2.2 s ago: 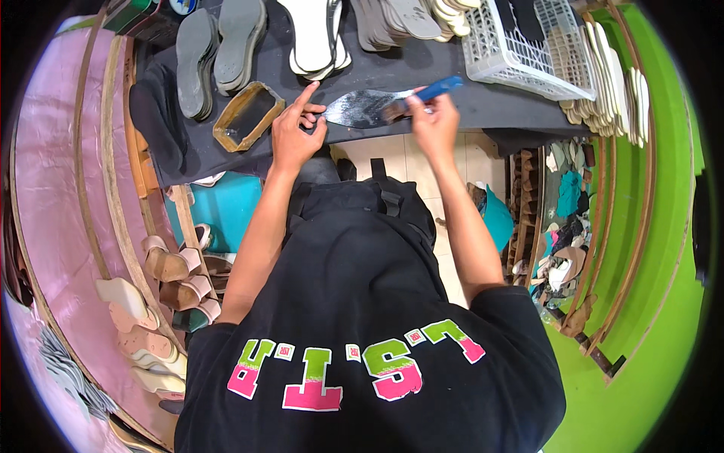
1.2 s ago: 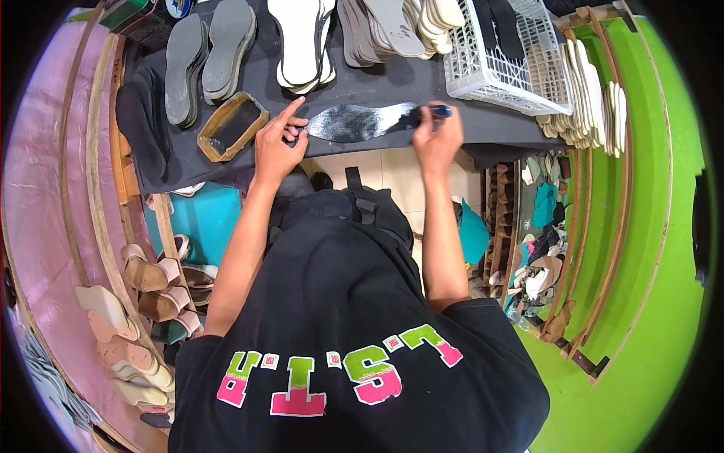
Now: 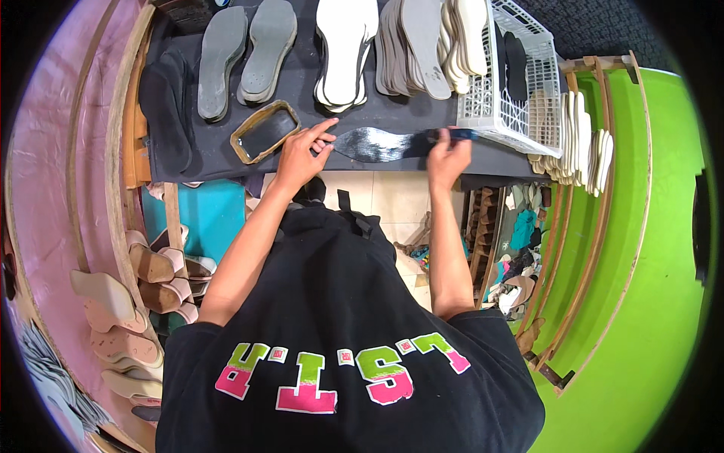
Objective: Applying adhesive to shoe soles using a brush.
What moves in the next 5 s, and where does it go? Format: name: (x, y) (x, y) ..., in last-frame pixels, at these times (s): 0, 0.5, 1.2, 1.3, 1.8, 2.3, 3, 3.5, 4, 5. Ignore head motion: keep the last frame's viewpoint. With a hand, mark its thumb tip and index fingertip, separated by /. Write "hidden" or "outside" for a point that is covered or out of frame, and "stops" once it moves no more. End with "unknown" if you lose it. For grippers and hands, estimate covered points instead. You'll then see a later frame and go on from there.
blue-handled glue brush: (447, 136) (397, 132) (286, 118) (289, 118) (294, 114) stops
black insole: (390, 145) (390, 145) (390, 145) (390, 145) (390, 145) (379, 147) (403, 160) (489, 101) (526, 98) (479, 53)
left hand: (330, 147)/(336, 117) (331, 146)/(337, 118) (327, 173)/(329, 152) (327, 174)/(330, 155) (337, 167)/(327, 129) (337, 153)/(302, 130) (325, 195)/(335, 164) (440, 73)/(449, 58) (506, 52)/(508, 57) (484, 25)/(470, 26)
right hand: (436, 131)/(440, 131) (390, 130)/(393, 128) (286, 121)/(295, 111) (290, 122)/(300, 108) (401, 136)/(405, 113) (422, 157)/(418, 127) (433, 167)/(427, 138) (494, 167)/(488, 135) (526, 147)/(521, 119) (473, 74)/(473, 67)

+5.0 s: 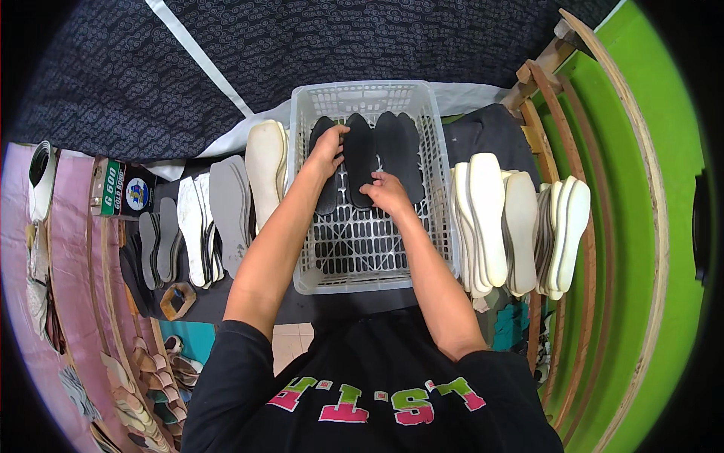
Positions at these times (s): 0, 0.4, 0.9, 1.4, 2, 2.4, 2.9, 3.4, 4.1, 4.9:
black insole: (360, 161) (359, 161) (327, 185) stops
black insole: (135, 279) (135, 279) (135, 279) (135, 279) (135, 279) (135, 279) (136, 282) (139, 278) (189, 306) (259, 294)
left hand: (347, 128)/(347, 131) (339, 151)/(336, 141) (253, 282)/(246, 266) (255, 295)/(249, 278) (196, 325)/(189, 317) (161, 316)/(151, 309) (153, 316)/(148, 305) (144, 307)/(152, 293) (158, 314)/(166, 307) (229, 308)/(224, 294)
right hand: (361, 190)/(374, 174) (362, 194)/(374, 171) (295, 259)/(286, 238) (281, 298)/(278, 280) (214, 321)/(202, 312) (167, 315)/(164, 296) (158, 308)/(160, 292) (161, 301)/(162, 287) (232, 297)/(230, 285) (297, 293)/(296, 276)

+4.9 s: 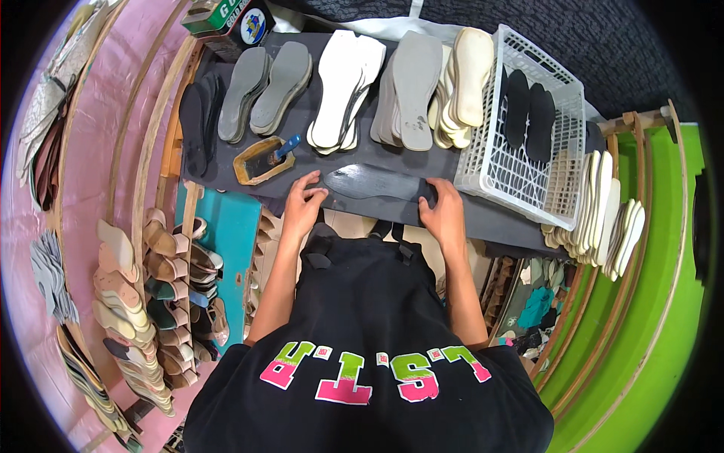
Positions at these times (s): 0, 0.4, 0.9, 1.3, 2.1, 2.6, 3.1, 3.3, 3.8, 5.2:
blue-handled glue brush: (283, 149) (283, 149) (280, 149) (285, 152) (391, 174) (415, 183) (368, 192) (352, 196) (355, 207) (368, 200)
left hand: (323, 190)/(317, 173) (266, 180)/(237, 157) (272, 185)/(255, 152) (272, 181)/(257, 149) (319, 196)/(320, 174) (347, 202)/(341, 168) (347, 209)/(344, 179) (345, 209)/(346, 180) (349, 209)/(349, 182) (331, 199)/(342, 185)
right hand: (424, 196)/(430, 178) (340, 168)/(341, 147) (297, 151)/(296, 144) (304, 157)/(305, 148) (396, 170)/(406, 165) (410, 181)/(420, 175) (381, 202)/(379, 187) (367, 199)/(366, 187) (370, 214)/(366, 198) (366, 200)/(371, 198)

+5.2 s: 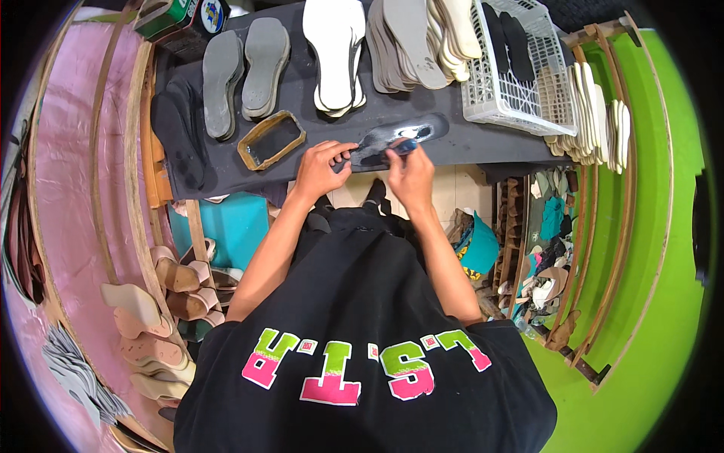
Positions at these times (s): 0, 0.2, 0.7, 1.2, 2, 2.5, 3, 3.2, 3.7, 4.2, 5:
blue-handled glue brush: (398, 149) (372, 161) (366, 144) (356, 147) (372, 134) (361, 145) (365, 149) (429, 122) (424, 114) (399, 134) (440, 117)
left hand: (347, 164)/(356, 146) (346, 163)/(356, 145) (345, 164)/(355, 130) (340, 164)/(350, 127) (349, 164)/(351, 142) (348, 163)/(347, 154) (347, 163)/(343, 156) (347, 163)/(344, 156) (355, 163)/(350, 144) (361, 165)/(354, 140) (363, 164)/(357, 138)
right hand: (390, 153)/(395, 149) (373, 162)/(377, 156) (362, 154)/(366, 146) (356, 150)/(355, 144) (380, 131)/(383, 123) (365, 142)/(368, 135) (369, 149)/(372, 142) (418, 123)/(421, 121) (417, 114)/(423, 110) (398, 136)/(401, 133) (434, 118)/(437, 112)

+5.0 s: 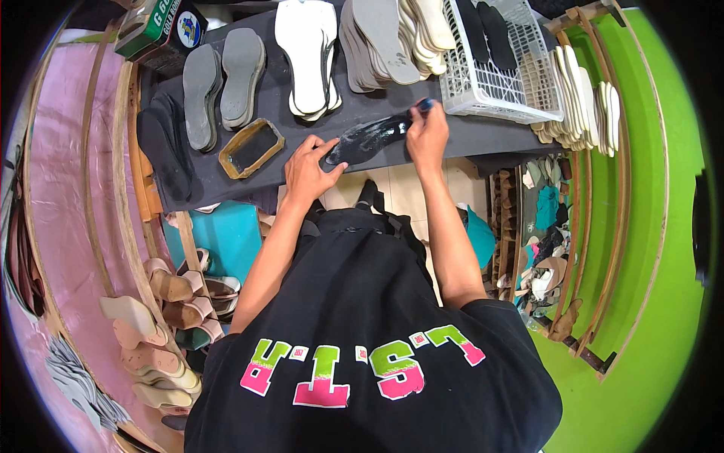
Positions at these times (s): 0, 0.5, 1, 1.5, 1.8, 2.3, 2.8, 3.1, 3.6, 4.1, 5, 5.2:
blue-handled glue brush: (417, 112) (443, 122) (441, 119) (435, 117) (442, 110) (430, 113) (430, 108) (431, 102) (431, 109) (418, 119) (434, 119) (439, 115)
right hand: (412, 114)/(414, 107) (433, 123)/(434, 120) (434, 122)/(437, 117) (433, 117)/(434, 114) (435, 114)/(436, 110) (428, 115)/(430, 111) (422, 112)/(425, 108) (425, 104)/(430, 100) (431, 109)/(433, 104) (420, 120)/(423, 113) (435, 117)/(435, 114) (434, 117)/(434, 113)

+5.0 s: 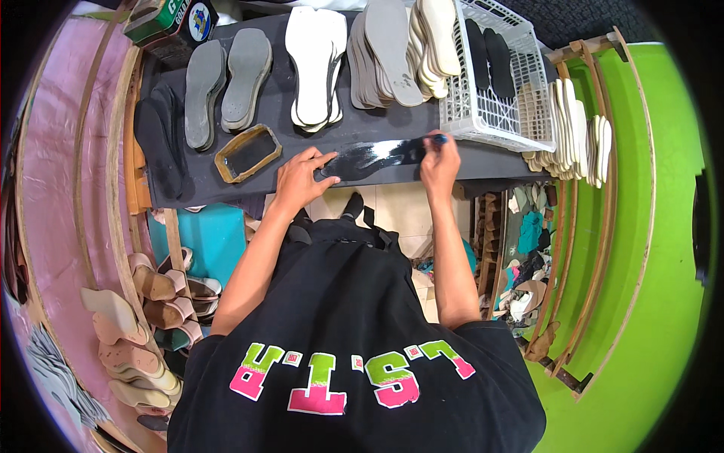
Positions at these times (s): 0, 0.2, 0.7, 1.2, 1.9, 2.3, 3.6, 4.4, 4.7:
blue-handled glue brush: (431, 142) (436, 137) (368, 161) (356, 163) (365, 131) (335, 159) (408, 152) (385, 158) (386, 141)
left hand: (337, 181)/(336, 154) (336, 182)/(334, 154) (337, 180)/(334, 153) (336, 179)/(332, 157) (323, 177)/(318, 172) (322, 176)/(313, 175) (319, 177)/(318, 167) (325, 176)/(323, 166) (326, 177)/(324, 168)
right hand: (431, 139)/(432, 136) (430, 139)/(432, 135) (370, 161)/(373, 154) (366, 165)/(365, 152) (361, 136)/(365, 130) (339, 159)/(339, 151) (395, 153)/(400, 152) (386, 160)/(386, 153) (380, 144)/(381, 140)

